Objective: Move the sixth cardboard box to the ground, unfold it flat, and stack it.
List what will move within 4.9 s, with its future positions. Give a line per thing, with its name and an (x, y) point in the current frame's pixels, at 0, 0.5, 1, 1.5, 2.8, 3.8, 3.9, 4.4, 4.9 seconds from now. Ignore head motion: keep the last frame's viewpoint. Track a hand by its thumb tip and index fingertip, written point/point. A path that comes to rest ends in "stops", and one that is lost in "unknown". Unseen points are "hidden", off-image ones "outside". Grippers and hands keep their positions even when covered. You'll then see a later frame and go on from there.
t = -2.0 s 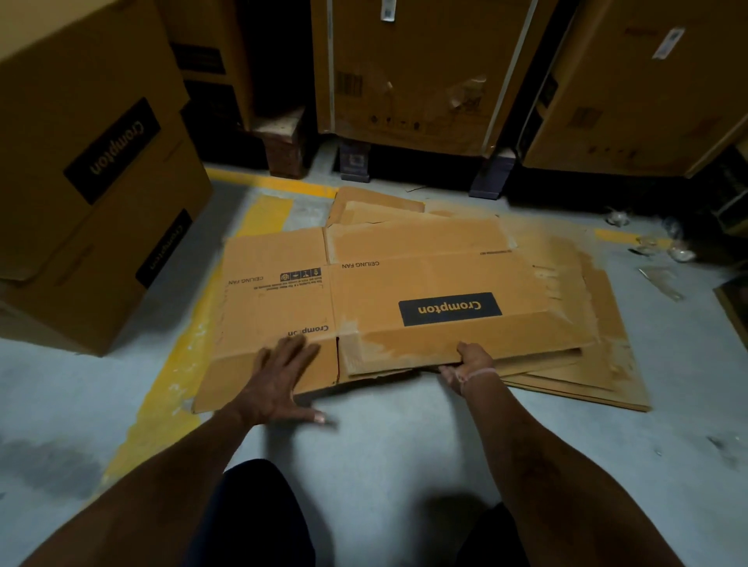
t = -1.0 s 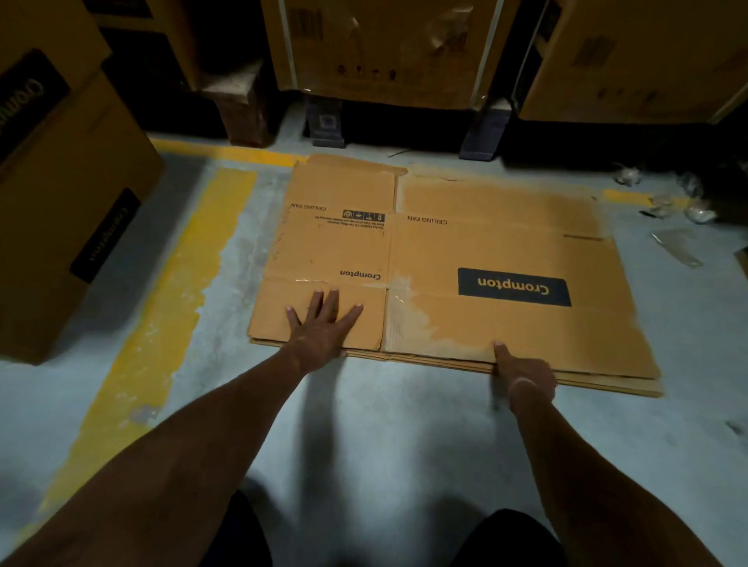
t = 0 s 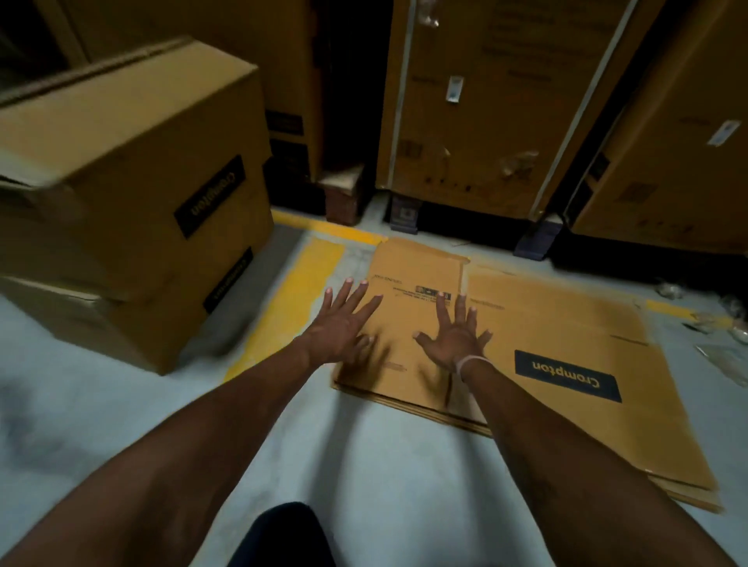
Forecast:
brown Crompton cardboard box: (134, 170) (134, 170) (138, 172) (141, 168) (413, 252) (425, 327) (423, 325) (430, 316) (424, 318)
left hand: (370, 333)/(376, 293) (154, 174)/(150, 103) outside outside (394, 282)/(324, 244) (383, 359)/(419, 315) (386, 342)/(431, 311) (370, 349)/(356, 317) (381, 358)/(344, 317)
right hand: (415, 334)/(440, 296) (180, 173)/(217, 126) outside/(49, 149) (20, 204)/(44, 153) (426, 314)/(513, 252) (440, 389)/(483, 340) (459, 373)/(488, 342) (566, 382)/(543, 406) (509, 379)/(507, 375)

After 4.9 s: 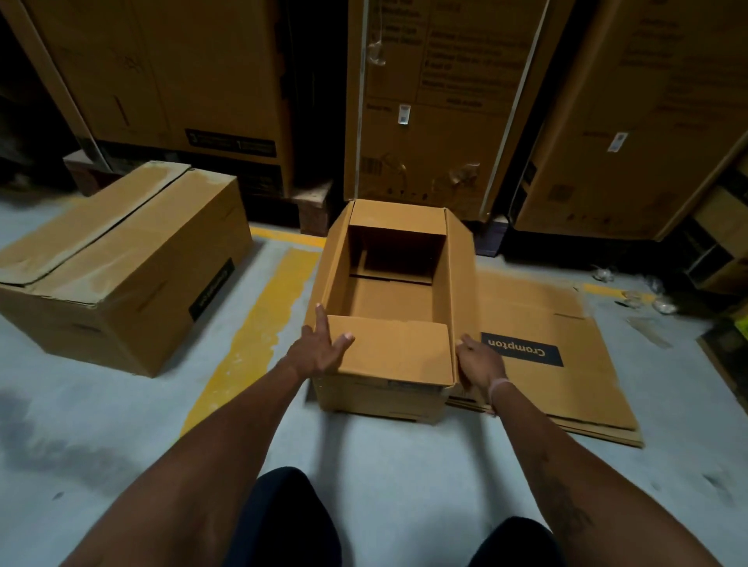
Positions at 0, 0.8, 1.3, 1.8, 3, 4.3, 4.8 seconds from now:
brown Crompton cardboard box: (393, 310) (388, 290) (390, 279) (346, 283) (341, 282) (344, 284) (325, 288)
left hand: (351, 334)/(318, 304) (474, 358)/(461, 301) (419, 267)/(416, 206) (289, 301)/(278, 237) (367, 349)/(376, 309) (310, 261)/(305, 251) (331, 304)/(329, 269)
right hand: (457, 342)/(458, 342) (493, 286)/(492, 303) (436, 160)/(432, 176) (347, 309)/(373, 280) (429, 305)/(424, 339) (295, 314)/(295, 320) (352, 303)/(369, 303)

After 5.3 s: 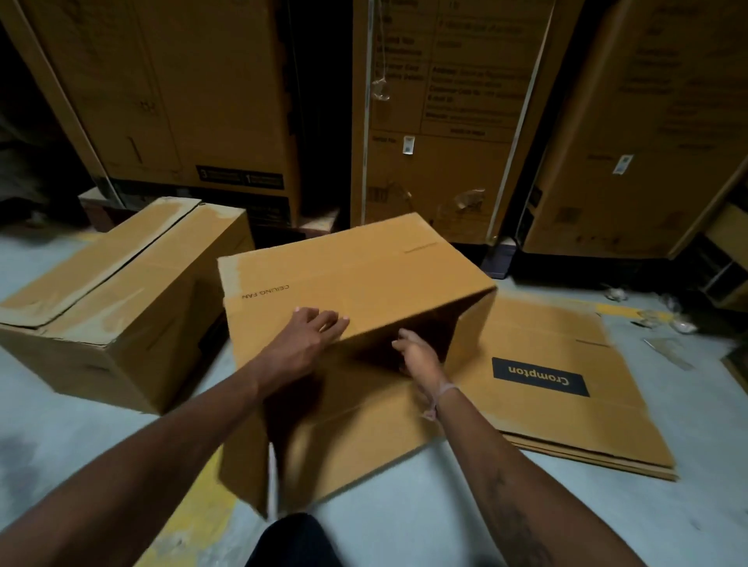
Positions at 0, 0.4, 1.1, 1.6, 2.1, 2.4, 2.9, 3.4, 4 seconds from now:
brown Crompton cardboard box: (356, 333) (375, 338) (385, 343) (402, 373) (414, 383) (417, 381) (419, 374) (467, 365) (472, 368)
left hand: (323, 341)/(344, 314) (368, 373)/(355, 316) (381, 384)/(396, 331) (381, 414)/(389, 363) (389, 413)/(380, 429) (354, 429)/(349, 403) (371, 495)/(366, 420) (382, 400)/(411, 375) (413, 418)/(415, 371)
right hand: (396, 343)/(397, 335) (497, 328)/(528, 337) (509, 314)/(524, 315) (425, 364)/(453, 342) (422, 396)/(440, 397) (422, 434)/(436, 411) (450, 421)/(462, 439) (505, 411)/(505, 413) (504, 421)/(497, 421)

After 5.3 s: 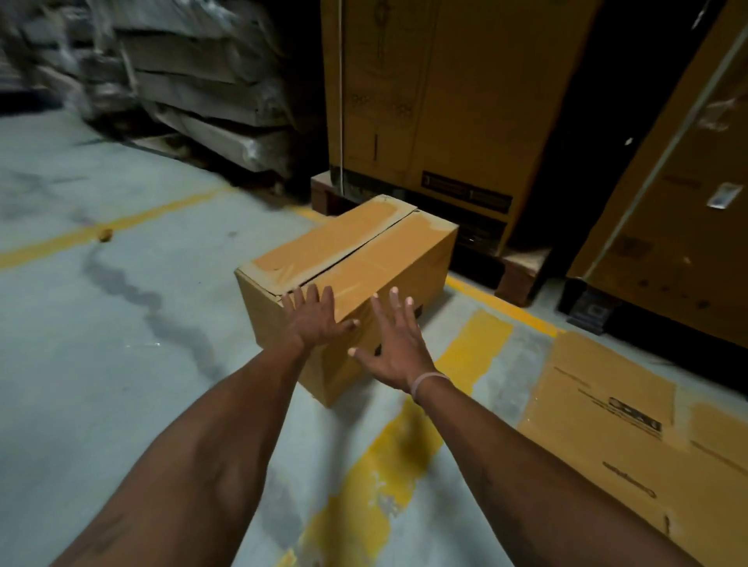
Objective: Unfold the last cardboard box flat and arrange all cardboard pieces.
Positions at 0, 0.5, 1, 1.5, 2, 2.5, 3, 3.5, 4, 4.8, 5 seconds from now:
Crompton cardboard box with scuffed flaps: (348, 286) (368, 310) (380, 321) (397, 325) (497, 324) (620, 421) (615, 422) (635, 435) (616, 425) (613, 423) (600, 420)
left hand: (355, 319)/(325, 287) (401, 359)/(394, 345) (392, 346)/(392, 319) (393, 337)/(323, 315) (527, 332)/(440, 321) outside/(590, 417) outside/(590, 421) outside/(595, 425) (688, 544)/(573, 431) (596, 383)/(583, 401) (527, 421)/(503, 413)
right hand: (350, 347)/(377, 293) (406, 337)/(416, 309) (425, 363)/(451, 342) (459, 383)/(474, 376) (636, 396)/(640, 375) outside outside outside outside outside outside

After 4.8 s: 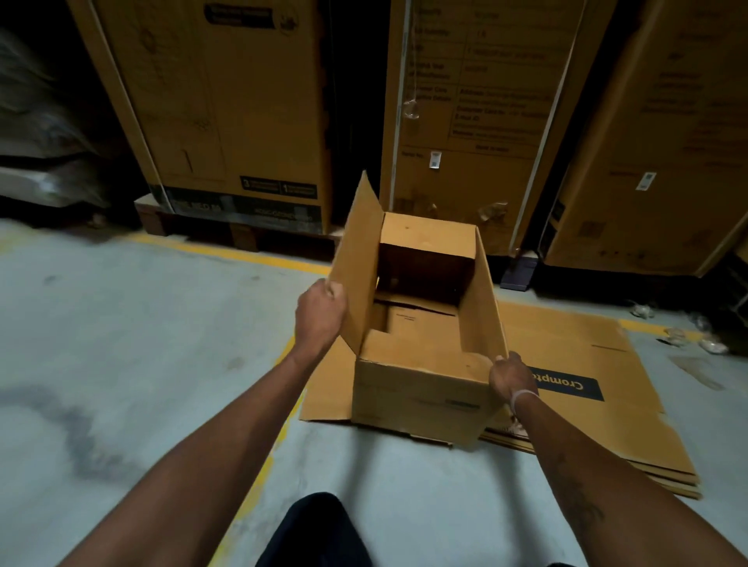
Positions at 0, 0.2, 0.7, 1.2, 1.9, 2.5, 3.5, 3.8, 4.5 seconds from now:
Crompton cardboard box with scuffed flaps: (421, 327) (414, 330) (412, 307) (412, 330) (421, 334) (399, 328) (401, 314) (398, 313) (412, 314)
left hand: (332, 284)/(334, 299) (317, 327)/(308, 331) (376, 263)/(386, 281) (439, 356)/(434, 361) (473, 385)/(466, 361) (403, 354)/(363, 320) (332, 314)/(337, 316) (272, 292)/(286, 299) (415, 326)/(401, 311)
right hand: (500, 358)/(505, 360) (497, 361)/(504, 360) (482, 379)/(479, 390) (469, 345)/(442, 360) (492, 336)/(491, 328) (356, 326)/(385, 285) (397, 388)/(387, 317) (393, 379)/(391, 311) (434, 321)/(473, 293)

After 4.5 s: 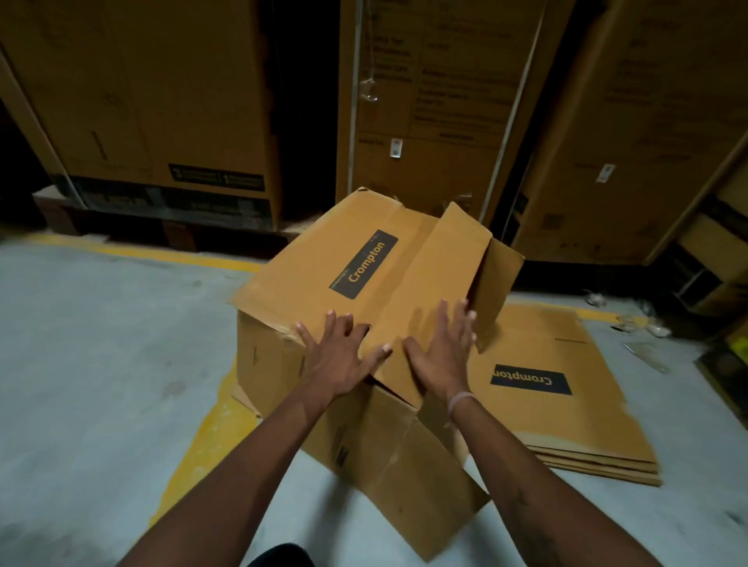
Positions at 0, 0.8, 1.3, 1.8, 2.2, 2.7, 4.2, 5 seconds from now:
Crompton cardboard box with scuffed flaps: (380, 327) (396, 342) (418, 348) (402, 401) (407, 410) (390, 405) (461, 356) (473, 358)
left hand: (384, 343)/(366, 323) (310, 348)/(325, 285) (358, 361)/(385, 322) (378, 434)/(403, 401) (419, 411)/(402, 372) (413, 492)/(396, 427) (492, 434)/(520, 418) (423, 397)/(406, 362)
right hand: (404, 334)/(446, 300) (331, 325)/(330, 310) (543, 350)/(581, 346) (542, 405)/(562, 402) (508, 369)/(518, 359) (509, 444)/(536, 417) (517, 466)/(519, 411) (463, 410)/(472, 379)

